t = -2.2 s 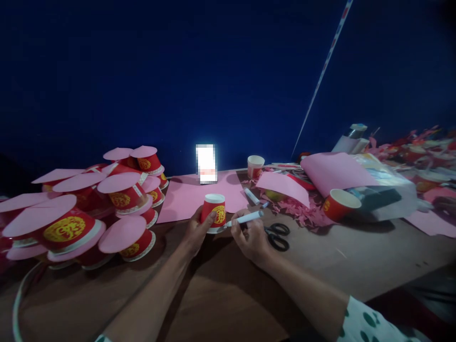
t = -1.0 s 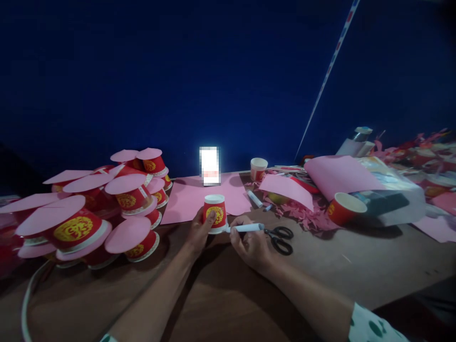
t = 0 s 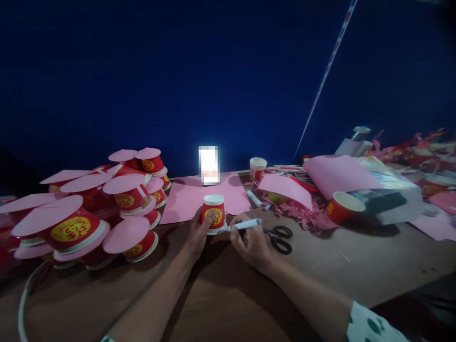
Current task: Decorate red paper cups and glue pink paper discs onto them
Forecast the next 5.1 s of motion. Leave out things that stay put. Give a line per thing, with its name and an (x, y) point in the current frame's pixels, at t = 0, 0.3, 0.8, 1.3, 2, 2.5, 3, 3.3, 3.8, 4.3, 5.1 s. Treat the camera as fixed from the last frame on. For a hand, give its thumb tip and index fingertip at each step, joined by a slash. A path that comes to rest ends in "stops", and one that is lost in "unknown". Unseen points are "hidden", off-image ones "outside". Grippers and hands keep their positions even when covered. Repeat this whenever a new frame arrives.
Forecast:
red paper cup with gold emblem: (214, 214) (214, 214) (215, 215) (212, 213) (212, 211) (218, 208) (221, 212) (222, 212) (222, 210) (220, 211) (224, 220)
white marker pen: (243, 225) (244, 225) (246, 223) (251, 223) (240, 225) (245, 219) (243, 220) (243, 219) (242, 217) (242, 218) (237, 201)
left hand: (213, 213)/(214, 208) (213, 213)/(215, 208) (214, 213)/(217, 210) (208, 210)/(213, 210) (206, 209)/(213, 202) (222, 218)/(208, 200) (224, 222)/(214, 203) (227, 222)/(216, 202) (226, 221)/(215, 201) (226, 221)/(212, 201) (212, 225)/(229, 216)
right hand: (234, 228)/(231, 230) (234, 227)/(232, 230) (236, 224)/(234, 229) (240, 222)/(238, 224) (230, 224)/(228, 210) (238, 217)/(235, 204) (230, 222)/(233, 205) (231, 220)/(234, 203) (231, 218)/(234, 201) (228, 221)/(234, 200) (239, 215)/(228, 203)

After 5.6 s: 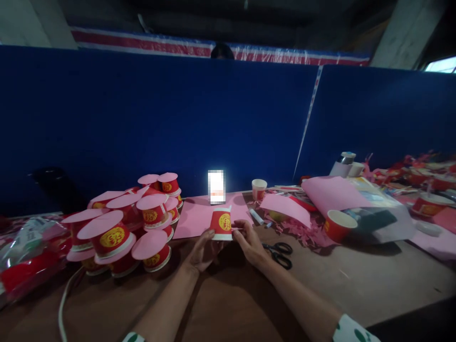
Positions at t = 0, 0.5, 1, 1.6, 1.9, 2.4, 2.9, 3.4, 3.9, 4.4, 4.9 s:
red paper cup with gold emblem: (222, 224) (229, 234) (230, 236) (212, 220) stops
left hand: (216, 230)/(226, 224) (224, 240)/(229, 225) (225, 241)/(231, 232) (212, 226)/(212, 223) stops
right hand: (236, 231)/(233, 222) (242, 226)/(234, 222) (241, 226)/(233, 224) (239, 247)/(231, 224) (233, 243)/(231, 223) (238, 246)/(235, 219) (241, 247)/(237, 253) (240, 237)/(245, 243) (240, 242)/(245, 243) stops

